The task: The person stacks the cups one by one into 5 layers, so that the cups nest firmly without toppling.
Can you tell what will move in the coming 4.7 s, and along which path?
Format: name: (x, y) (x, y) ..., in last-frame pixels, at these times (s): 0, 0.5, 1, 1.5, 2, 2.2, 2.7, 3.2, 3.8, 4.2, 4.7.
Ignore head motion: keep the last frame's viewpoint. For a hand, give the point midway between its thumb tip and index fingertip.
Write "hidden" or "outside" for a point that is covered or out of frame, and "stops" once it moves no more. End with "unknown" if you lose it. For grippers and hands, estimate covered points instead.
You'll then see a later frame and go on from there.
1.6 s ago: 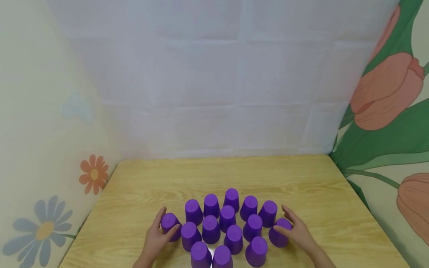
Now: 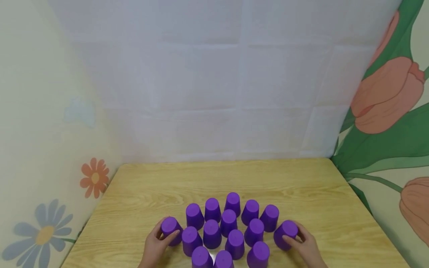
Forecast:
purple plastic cup: (286, 234) (292, 220) (287, 198) (278, 189) (265, 182) (259, 179) (248, 175) (241, 175) (239, 180) (237, 181) (235, 182)
right hand: (271, 226) (277, 210) (271, 191) (262, 182) (248, 176) (242, 173) (231, 169) (225, 169) (223, 175) unknown

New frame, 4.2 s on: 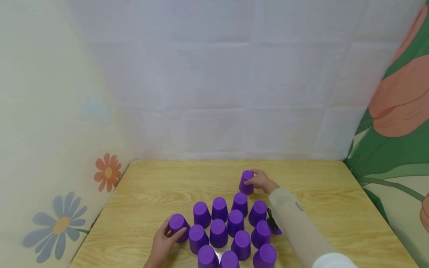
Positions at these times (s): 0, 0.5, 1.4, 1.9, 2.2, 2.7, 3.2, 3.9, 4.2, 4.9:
purple plastic cup: (179, 228) (179, 228) (179, 228) (178, 229) (175, 229) (172, 220) (175, 200) (185, 185) (192, 181) (207, 177)
left hand: (169, 218) (169, 218) (168, 219) (167, 220) (164, 219) (161, 210) (165, 190) (174, 176) (181, 172) (198, 169)

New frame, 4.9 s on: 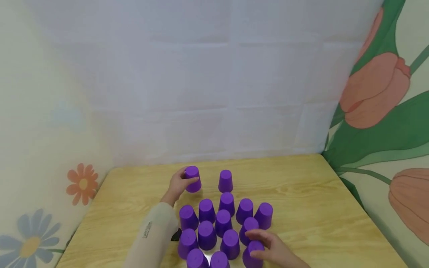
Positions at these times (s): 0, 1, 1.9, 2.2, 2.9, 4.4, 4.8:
purple plastic cup: (192, 179) (201, 182) (206, 184) (207, 183) stops
purple plastic cup: (253, 255) (253, 254) (252, 254) (252, 255) (252, 254) (258, 250) (261, 245)
left hand: (183, 172) (191, 175) (195, 180) (197, 177) (195, 175) (172, 172) (166, 181)
right hand: (235, 240) (236, 248) (238, 250) (238, 251) (238, 250) (244, 243) (246, 237)

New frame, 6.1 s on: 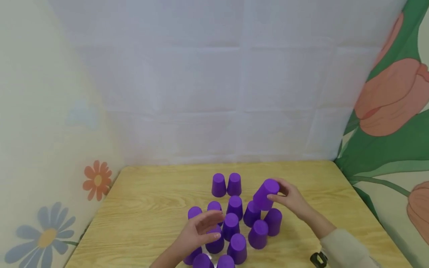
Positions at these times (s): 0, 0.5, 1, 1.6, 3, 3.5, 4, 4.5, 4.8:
purple plastic cup: (265, 194) (264, 188) (263, 186) (262, 186) (253, 185) stops
left hand: (207, 222) (224, 246) (230, 258) (229, 258) (219, 262) (215, 265) stops
right hand: (253, 187) (251, 181) (249, 180) (246, 179) (238, 180) (237, 179) (238, 179) (240, 178) (241, 177)

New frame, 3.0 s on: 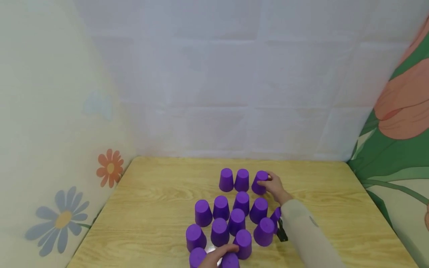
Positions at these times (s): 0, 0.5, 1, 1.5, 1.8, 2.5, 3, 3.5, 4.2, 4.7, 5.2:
purple plastic cup: (230, 261) (230, 261) (230, 262) (231, 262) (233, 264) (231, 258) (230, 251) (225, 233) (215, 193) (207, 181) (200, 180)
left hand: (223, 256) (219, 258) (218, 258) (219, 257) (221, 259) (221, 256) (220, 246) (216, 225) (204, 185) (197, 173) (191, 172)
right hand: (245, 177) (245, 175) (245, 176) (248, 175) (249, 174) (255, 176) (259, 181) (261, 186) (252, 198) (241, 209) (224, 226)

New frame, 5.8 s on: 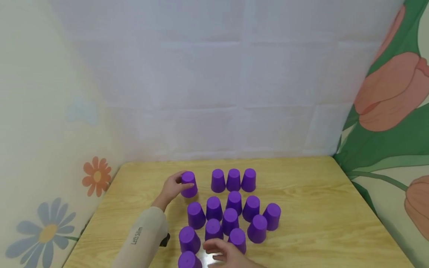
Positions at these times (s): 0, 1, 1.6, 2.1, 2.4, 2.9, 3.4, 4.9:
purple plastic cup: (188, 184) (190, 186) (193, 186) (196, 184) (198, 183) (201, 182) stops
purple plastic cup: (189, 261) (187, 259) (189, 259) (194, 259) (196, 257) (202, 255) (210, 252) (238, 222)
left hand: (179, 177) (180, 178) (183, 179) (184, 177) (185, 177) (187, 175) (187, 176) (174, 198)
right hand: (193, 252) (176, 255) (177, 255) (182, 255) (185, 254) (190, 251) (199, 246) (227, 214)

